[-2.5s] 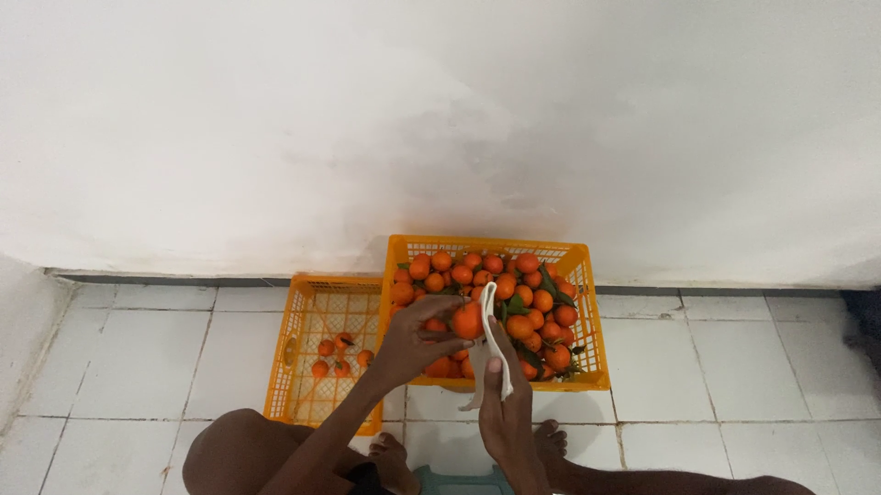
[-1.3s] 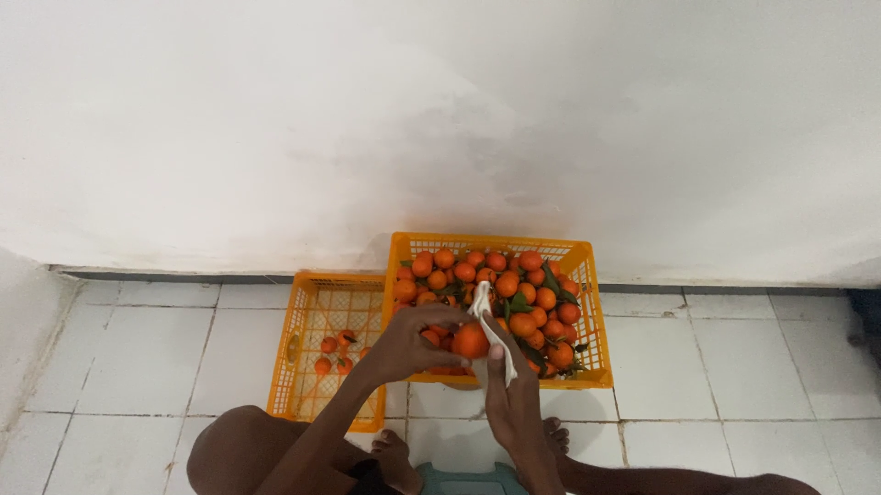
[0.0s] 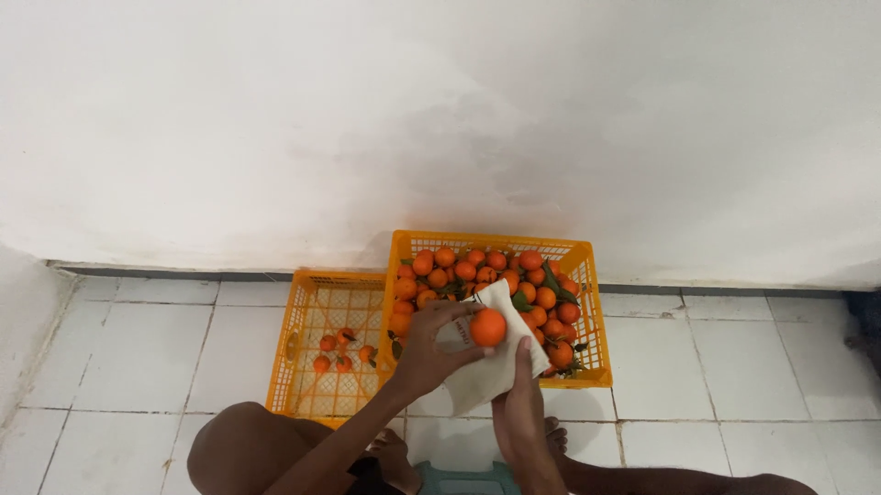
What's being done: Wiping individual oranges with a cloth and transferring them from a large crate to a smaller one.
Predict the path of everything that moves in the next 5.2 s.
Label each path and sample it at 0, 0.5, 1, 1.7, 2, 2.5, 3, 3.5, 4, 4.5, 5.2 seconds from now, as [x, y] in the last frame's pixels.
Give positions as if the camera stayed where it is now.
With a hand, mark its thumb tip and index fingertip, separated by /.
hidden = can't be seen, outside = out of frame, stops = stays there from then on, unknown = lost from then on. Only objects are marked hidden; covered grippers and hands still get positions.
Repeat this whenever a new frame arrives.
orange: [487, 327] [487, 336] [489, 333] [462, 307] [461, 308] [477, 328] [477, 330] [480, 337] [473, 335] [475, 337] [478, 324]
white printed cloth: [493, 352] [483, 362] [472, 360] [481, 358] [489, 356] [493, 335] [491, 325] stops
left hand: [490, 358]/[481, 312] [484, 364]/[484, 318] [487, 363]/[484, 316] [468, 337]/[456, 289] [469, 337]/[459, 288] [485, 357]/[479, 310] [481, 360]/[480, 310] [482, 362]/[484, 315] [475, 361]/[477, 312] [478, 364]/[479, 316] [481, 354]/[475, 304]
right hand: [529, 345]/[501, 337] [526, 342]/[491, 329] [516, 347]/[486, 337] [532, 344]/[500, 339] [511, 351]/[509, 349] [504, 366]/[508, 329] [507, 365]/[505, 319] [506, 363]/[501, 318] [505, 367]/[497, 319] [505, 365]/[496, 321] [504, 361]/[503, 318]

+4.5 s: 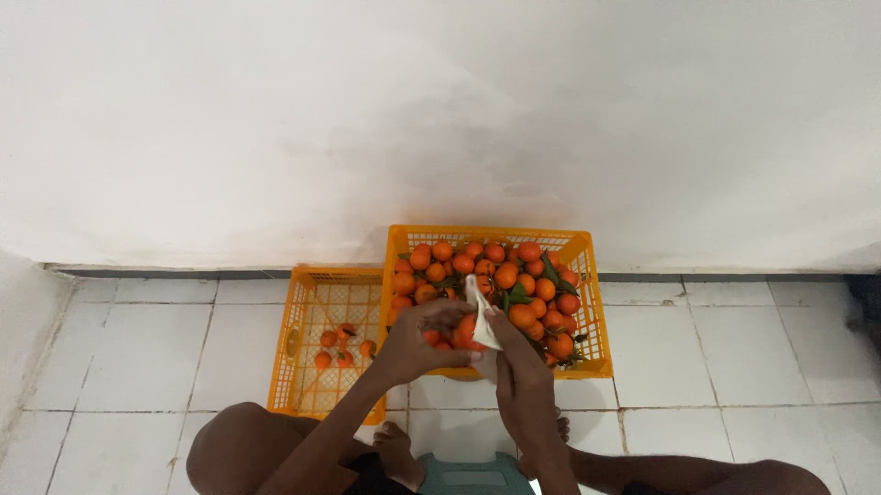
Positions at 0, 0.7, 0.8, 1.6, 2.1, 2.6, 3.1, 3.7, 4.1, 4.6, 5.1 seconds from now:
orange: [471, 331] [473, 319] [466, 309] [465, 352] [461, 342] [470, 335] [469, 326] [476, 324] [471, 318] [461, 321] [463, 343]
white printed cloth: [482, 320] [488, 322] [481, 325] [466, 327] [467, 325] [473, 315] [479, 316] [484, 311] [490, 304] [476, 307] [469, 320]
left hand: [474, 358]/[474, 311] [477, 349]/[470, 298] [473, 340]/[465, 294] [451, 378]/[461, 332] [452, 366]/[455, 292] [472, 359]/[468, 311] [480, 352]/[469, 306] [470, 347]/[468, 309] [472, 348]/[469, 302] [461, 348]/[462, 305] [458, 363]/[462, 310]
right hand: [501, 359]/[491, 315] [500, 355]/[498, 312] [492, 358]/[492, 314] [492, 365]/[474, 325] [494, 363]/[476, 322] [494, 356]/[485, 311] [495, 352]/[486, 311] [478, 355]/[501, 314] [493, 359]/[498, 315] [494, 363]/[476, 320] [495, 365]/[473, 325]

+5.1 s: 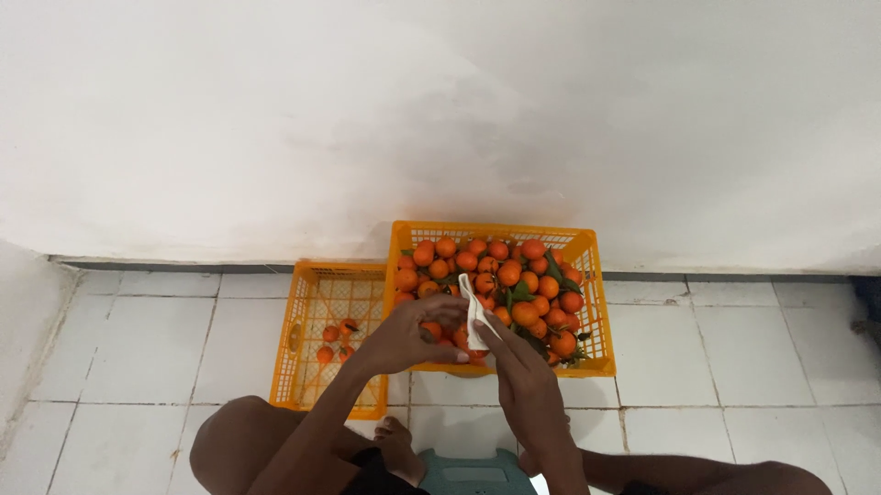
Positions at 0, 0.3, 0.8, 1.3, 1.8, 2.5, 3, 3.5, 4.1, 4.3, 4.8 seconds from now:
orange: [468, 340] [463, 327] [465, 315] [468, 304] [468, 299] [481, 324] [480, 318] [488, 320] [483, 334] [470, 310] [463, 321]
white printed cloth: [475, 316] [477, 316] [480, 314] [485, 301] [485, 302] [491, 298] [493, 301] [486, 345] [493, 313] [488, 315] [480, 313]
left hand: [463, 359]/[468, 306] [460, 352]/[462, 278] [462, 342]/[462, 277] [466, 330]/[463, 283] [469, 327]/[468, 285] [480, 346]/[482, 302] [480, 343]/[469, 299] [485, 353]/[486, 304] [480, 353]/[483, 308] [469, 335]/[471, 291] [465, 347]/[472, 303]
right hand: [500, 362]/[479, 321] [501, 365]/[480, 325] [499, 364]/[484, 320] [498, 363]/[483, 318] [493, 361]/[483, 319] [506, 355]/[497, 307] [505, 345]/[506, 305] [509, 336]/[510, 312] [504, 356]/[505, 309] [503, 365]/[494, 316] [500, 364]/[487, 312]

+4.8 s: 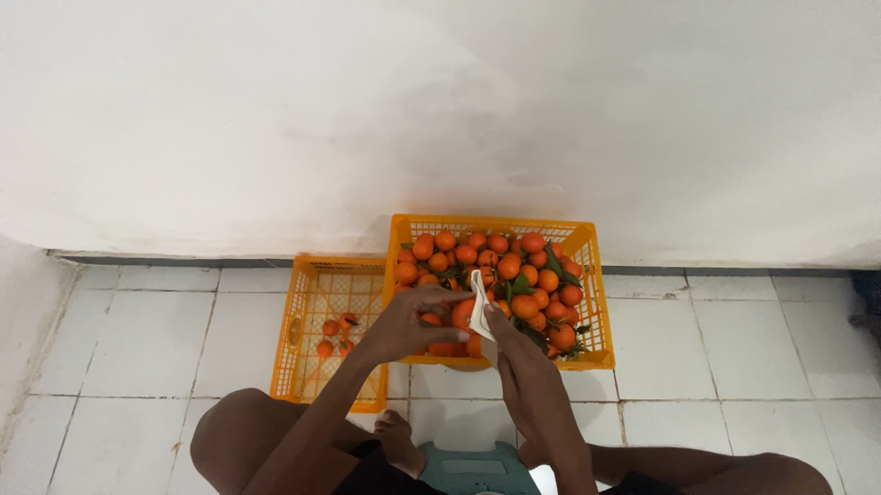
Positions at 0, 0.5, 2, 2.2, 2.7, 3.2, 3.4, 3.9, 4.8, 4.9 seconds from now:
orange: [464, 316] [467, 295] [469, 301] [470, 316] [465, 301] [465, 303] [473, 311] [473, 303] [464, 304] [463, 301]
left hand: [466, 341]/[473, 298] [468, 322]/[469, 282] [470, 327]/[467, 288] [471, 345]/[473, 298] [465, 329]/[464, 290] [473, 323]/[465, 287] [482, 337]/[480, 289] [481, 329]/[474, 289] [469, 330]/[466, 289] [468, 325]/[464, 287]

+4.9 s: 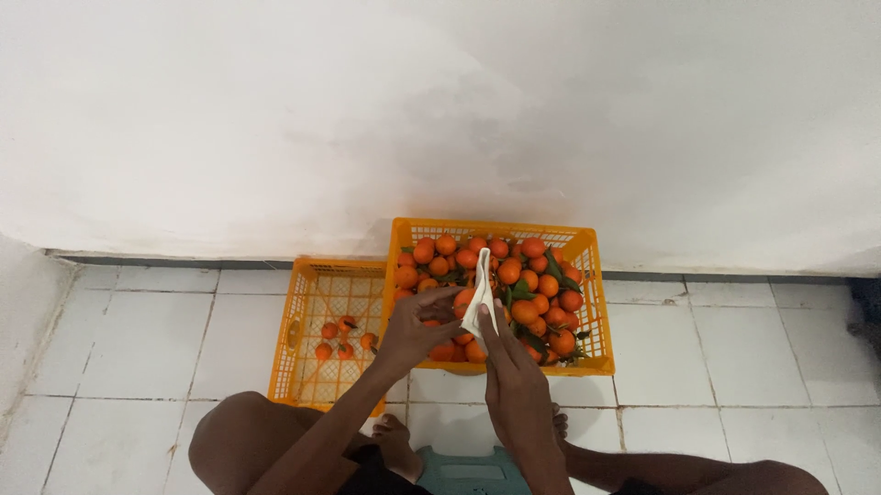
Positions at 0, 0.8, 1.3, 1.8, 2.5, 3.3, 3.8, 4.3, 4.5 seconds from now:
orange: [464, 304] [484, 317] [488, 315] [496, 320] [489, 319] [487, 316] [486, 318] [478, 318] [470, 307]
white printed cloth: [480, 298] [484, 304] [476, 348] [476, 352] [484, 347] [481, 344] [493, 307] [485, 298] [485, 302]
left hand: [469, 328]/[465, 290] [484, 343]/[479, 295] [484, 341]/[482, 295] [480, 331]/[489, 306] [486, 338]/[485, 303] [485, 337]/[486, 298] [485, 340]/[482, 293] [482, 337]/[476, 294] [472, 336]/[467, 293]
right hand: [493, 360]/[483, 308] [508, 344]/[509, 301] [512, 340]/[499, 319] [500, 332]/[504, 312] [506, 341]/[511, 310] [509, 340]/[507, 319] [508, 342]/[507, 301] [501, 349]/[498, 300] [493, 359]/[480, 311]

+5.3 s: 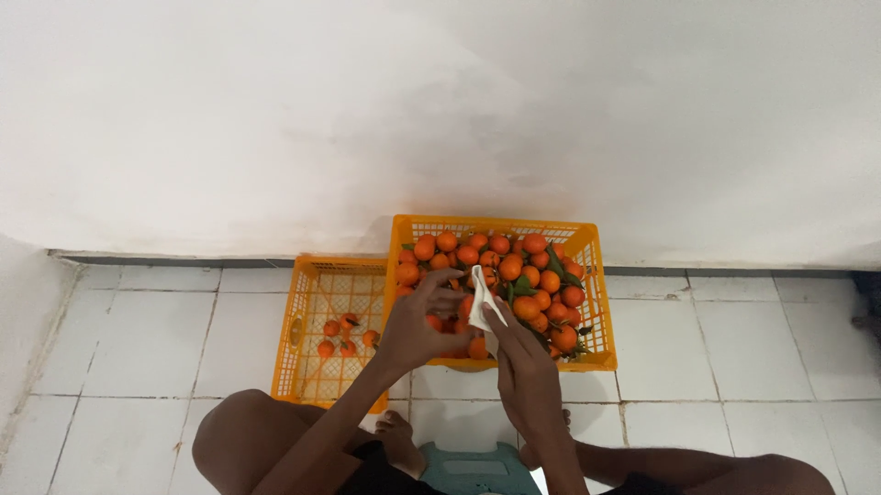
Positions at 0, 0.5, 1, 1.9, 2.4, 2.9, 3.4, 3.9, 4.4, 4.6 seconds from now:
orange: [468, 309] [470, 299] [489, 310] [476, 298] [474, 303] [469, 310] [468, 327] [474, 334] [474, 318] [479, 313]
white printed cloth: [482, 305] [486, 300] [480, 344] [473, 348] [486, 317] [486, 307] [482, 312] [473, 312] [484, 314] [488, 305]
left hand: [473, 338]/[458, 273] [476, 326]/[471, 284] [489, 334]/[481, 295] [481, 325]/[473, 282] [477, 331]/[466, 285] [476, 345]/[463, 283] [470, 355]/[464, 276] [468, 359]/[463, 279] [473, 342]/[473, 297] [478, 337]/[476, 293]
right hand: [501, 351]/[484, 308] [493, 353]/[483, 306] [519, 339]/[512, 313] [504, 343]/[504, 311] [497, 351]/[498, 309] [504, 357]/[489, 312] [510, 347]/[488, 316] [506, 344]/[481, 313] [502, 343]/[492, 301] [505, 338]/[499, 297]

